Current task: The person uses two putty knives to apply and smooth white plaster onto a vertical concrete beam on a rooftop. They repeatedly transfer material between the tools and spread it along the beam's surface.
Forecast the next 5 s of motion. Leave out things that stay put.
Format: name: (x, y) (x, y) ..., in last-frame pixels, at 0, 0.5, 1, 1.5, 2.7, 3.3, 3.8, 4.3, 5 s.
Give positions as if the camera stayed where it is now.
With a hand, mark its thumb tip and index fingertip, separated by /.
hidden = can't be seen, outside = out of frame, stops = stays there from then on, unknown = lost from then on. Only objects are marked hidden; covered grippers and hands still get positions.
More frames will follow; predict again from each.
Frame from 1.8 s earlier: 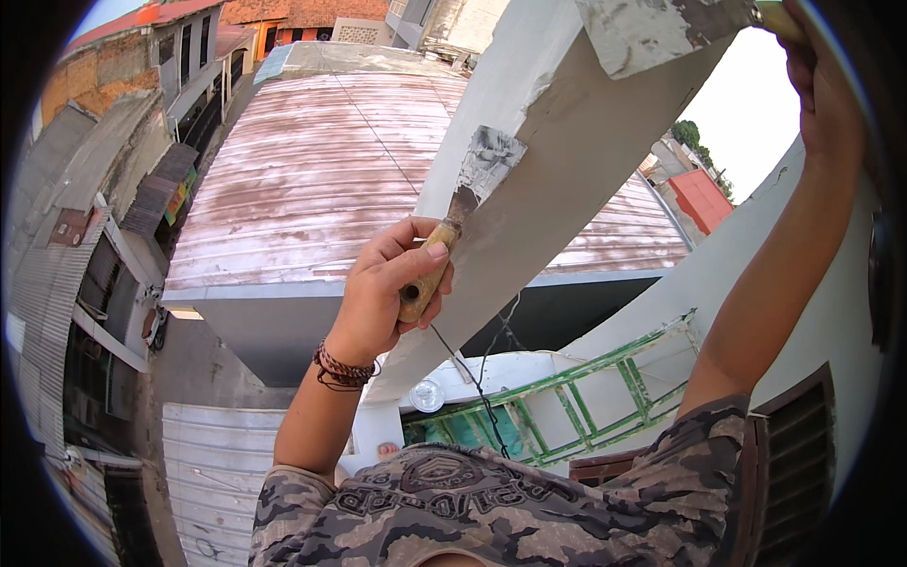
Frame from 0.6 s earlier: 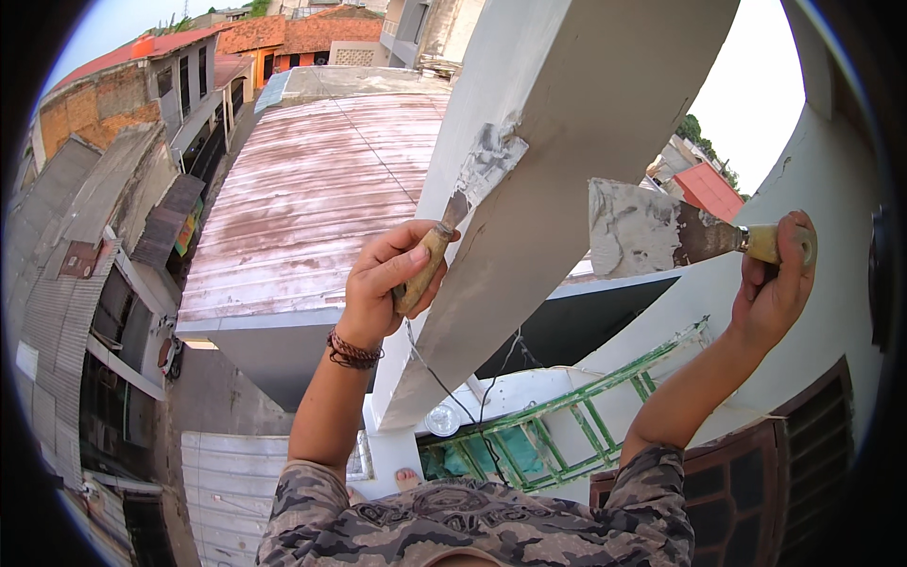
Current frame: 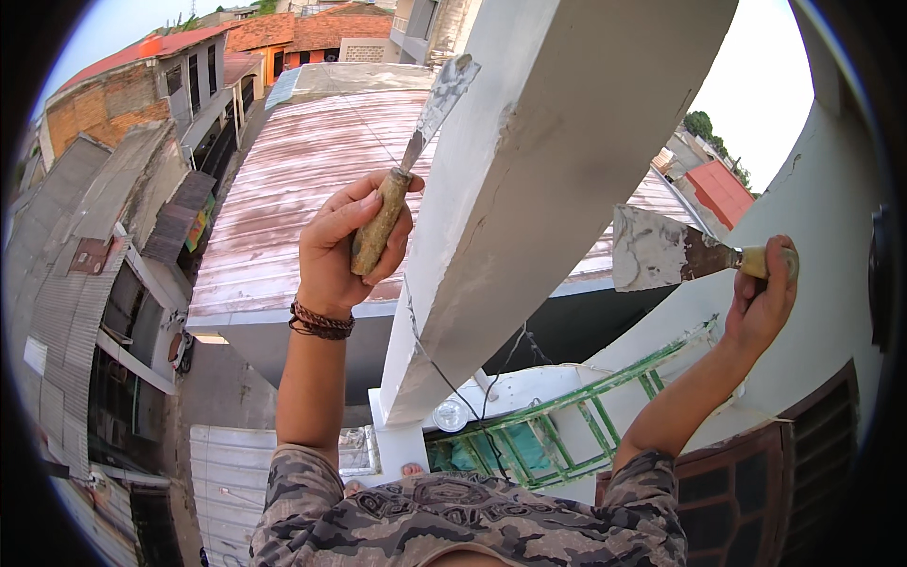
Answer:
narrow putty knife with wooden handle: (414, 149) (403, 281) (425, 341) (408, 348) (449, 357) (434, 380) (453, 414) (453, 402) (454, 399)
wide putty knife with wooden handle: (700, 254) (565, 284) (538, 314) (555, 330) (528, 333) (530, 339) (549, 348) (552, 350) (559, 345)
left hand: (369, 191)/(417, 183) (335, 324)/(399, 309) (367, 371)/(413, 351) (360, 374)/(381, 348) (436, 405)/(429, 374) (417, 428)/(413, 401) (430, 452)/(433, 434) (439, 444)/(438, 423) (440, 437)/(439, 419)
right hand: (775, 241)/(773, 234) (634, 284)/(616, 281) (585, 305)/(572, 300) (598, 320)/(588, 320) (578, 351)/(562, 345) (569, 364)/(560, 353) (583, 373)/(596, 353) (593, 379)/(605, 359) (598, 376)/(601, 356)

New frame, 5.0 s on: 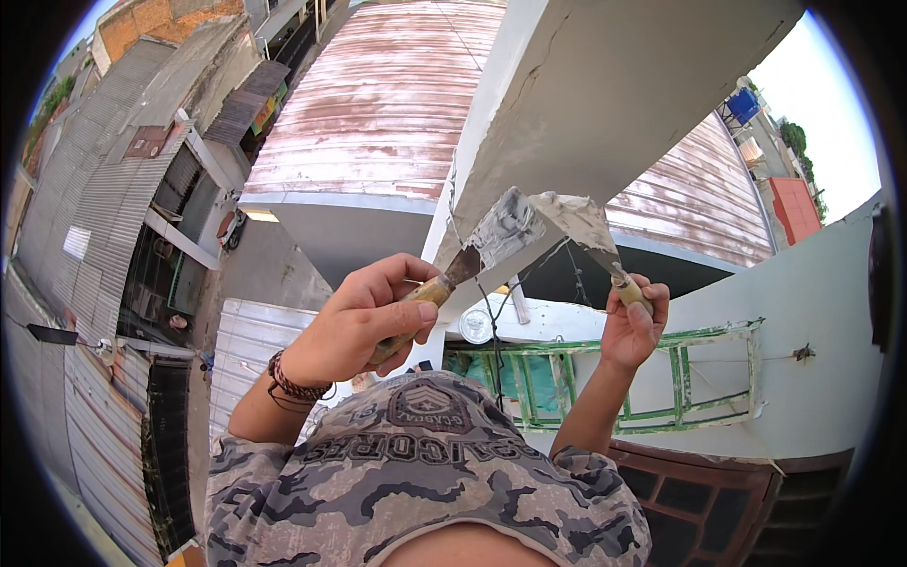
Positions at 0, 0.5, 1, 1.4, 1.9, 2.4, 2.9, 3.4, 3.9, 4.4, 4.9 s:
narrow putty knife with wooden handle: (463, 265) (459, 257) (455, 272) (461, 277) (465, 280) (455, 287) (436, 281) (422, 291) (413, 289) (417, 289) (411, 280)
wide putty knife with wooden handle: (602, 257) (591, 255) (591, 285) (604, 288) (599, 279) (607, 264) (598, 254) (545, 276) (547, 277) (552, 282) (552, 261)
left hand: (433, 304)/(442, 287) (428, 298)/(437, 279) (422, 322)/(434, 294) (424, 326)/(436, 295) (425, 325)/(439, 298) (412, 331)/(431, 305) (401, 321)/(417, 299) (387, 336)/(403, 310) (380, 336)/(395, 310) (387, 334)/(399, 308) (377, 328)/(395, 296)
right hand: (635, 308)/(645, 287) (622, 315)/(642, 300) (617, 337)/(646, 333) (624, 346)/(655, 346) (626, 337)/(651, 332) (631, 323)/(653, 324) (621, 318)/(610, 295) (568, 327)/(551, 298) (570, 326)/(554, 302) (572, 328)/(564, 305) (571, 314)/(558, 297)

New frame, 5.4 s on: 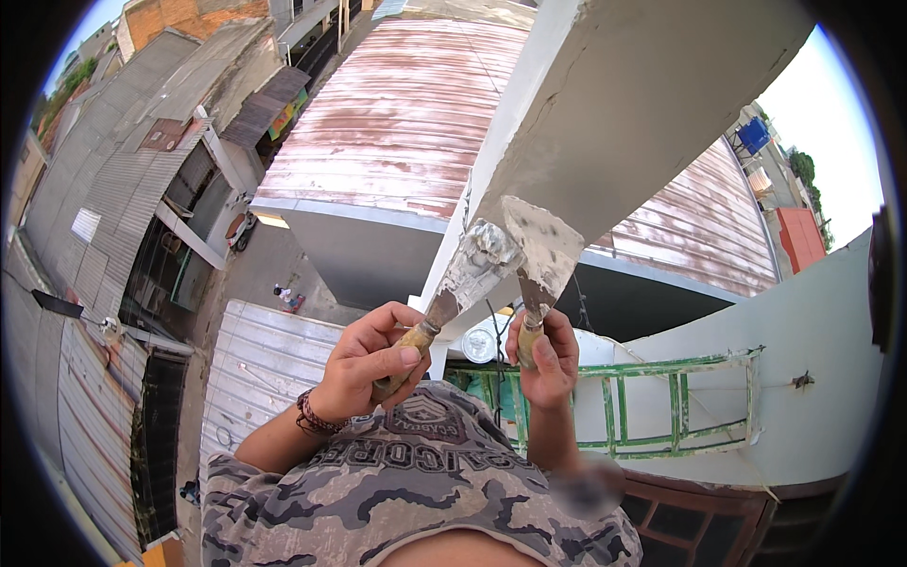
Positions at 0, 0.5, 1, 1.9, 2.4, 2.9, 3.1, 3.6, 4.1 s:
narrow putty knife with wooden handle: (442, 308) (441, 324) (457, 313) (418, 279) (496, 324) (484, 311) (461, 287) (398, 321) (321, 336)
wide putty knife with wooden handle: (536, 291) (554, 311) (547, 295) (487, 329) (567, 330) (549, 338) (541, 325) (515, 282) (447, 293)
left hand: (410, 349)/(426, 329) (397, 360)/(418, 343) (417, 349)/(431, 332) (390, 336)/(411, 309) (464, 349)/(476, 336) (449, 341)/(464, 323) (424, 325)/(440, 304) (365, 364)/(379, 339) (299, 381)/(310, 355)
right hand: (542, 340)/(533, 309) (562, 343)/(554, 324) (558, 337)/(548, 314) (522, 365)/(518, 347) (572, 368)/(557, 355) (557, 378)/(551, 360) (545, 372)/(545, 349) (502, 333)/(522, 301) (460, 333)/(462, 304)

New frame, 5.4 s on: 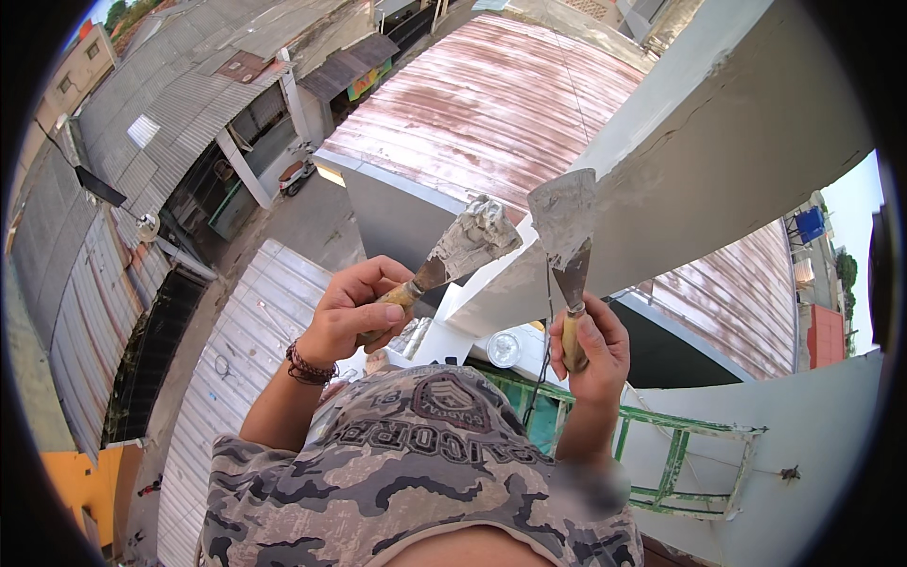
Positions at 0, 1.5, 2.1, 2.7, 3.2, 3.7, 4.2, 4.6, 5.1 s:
narrow putty knife with wooden handle: (431, 274) (439, 302) (443, 313) (465, 301) (452, 299) (454, 289) (462, 292) (437, 289) (436, 294)
wide putty knife with wooden handle: (570, 271) (557, 292) (554, 317) (564, 298) (547, 307) (554, 298) (534, 318) (556, 274) (546, 291)
left hand: (396, 311)/(412, 289) (400, 338)/(420, 317) (402, 345)/(424, 333) (424, 334)/(441, 321) (414, 329)/(432, 315) (420, 325)/(432, 306) (425, 328)/(439, 305) (404, 328)/(418, 305) (404, 331)/(418, 313)
right hand: (586, 320)/(568, 292) (542, 340)/(551, 315) (535, 353)/(550, 329) (543, 348)/(553, 314) (534, 354)/(546, 319) (540, 350)/(550, 310) (529, 345)/(539, 315) (553, 325)/(574, 293) (520, 334)/(549, 317)

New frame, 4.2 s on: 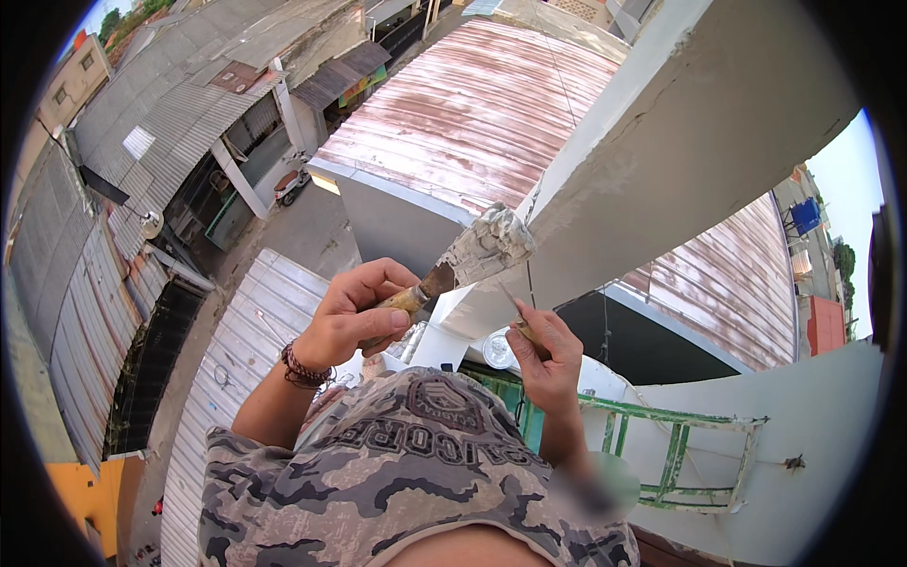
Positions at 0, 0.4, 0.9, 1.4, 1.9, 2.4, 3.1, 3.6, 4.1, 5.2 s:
narrow putty knife with wooden handle: (438, 279) (415, 278) (414, 283) (412, 238) (460, 230) (456, 238) (447, 244) stops
wide putty knife with wooden handle: (516, 308) (534, 263) (524, 279) (573, 272) (640, 258) (704, 132) (694, 134) (714, 136) (718, 168) (723, 146)
left hand: (403, 314)/(417, 293) (384, 316)/(398, 295) (383, 318)/(397, 302) (395, 283)/(403, 258) (445, 275)/(450, 252) (443, 278)/(447, 261) (434, 277)/(438, 265) (433, 279)/(437, 267) (426, 280)/(429, 268) (434, 281)/(436, 267)
right hand: (512, 334)/(520, 304) (533, 312)/(553, 280) (500, 322)/(529, 304) (564, 330)/(576, 295) (644, 335)/(660, 293) (653, 189)/(705, 173) (636, 193)/(680, 172) (665, 195)/(708, 172) (664, 211)/(702, 196) (717, 207)/(730, 186)

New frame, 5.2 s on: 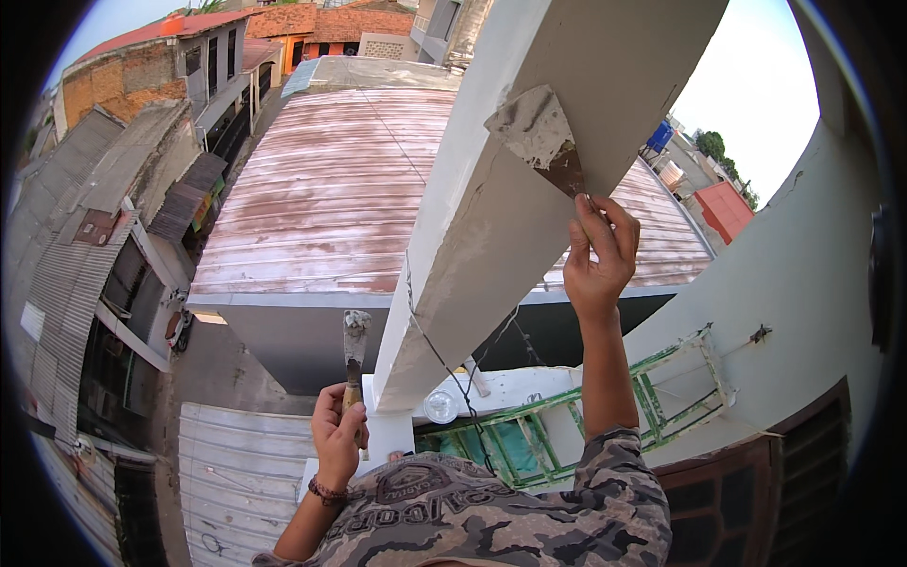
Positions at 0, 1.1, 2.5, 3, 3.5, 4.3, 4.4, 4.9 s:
narrow putty knife with wooden handle: (353, 369) (356, 367) (371, 371) (372, 378) (370, 370) (377, 353) (389, 349) (352, 363)
wide putty knife with wooden handle: (564, 167) (565, 197) (506, 327) (577, 180) (584, 153) (572, 232) (534, 275) (490, 327)
left hand: (361, 403)/(355, 389) (363, 404)/(357, 387) (358, 406)/(368, 388) (360, 410)/(369, 393) (357, 401)/(366, 386) (366, 387)/(376, 371) (372, 386)/(383, 367) (342, 400)/(343, 376)
right hand: (577, 223)/(583, 201) (557, 269)/(575, 227) (537, 361)/(511, 336) (585, 216)/(598, 199) (595, 187)/(603, 170) (576, 281)/(581, 255) (553, 316)/(547, 288) (517, 349)/(492, 339)

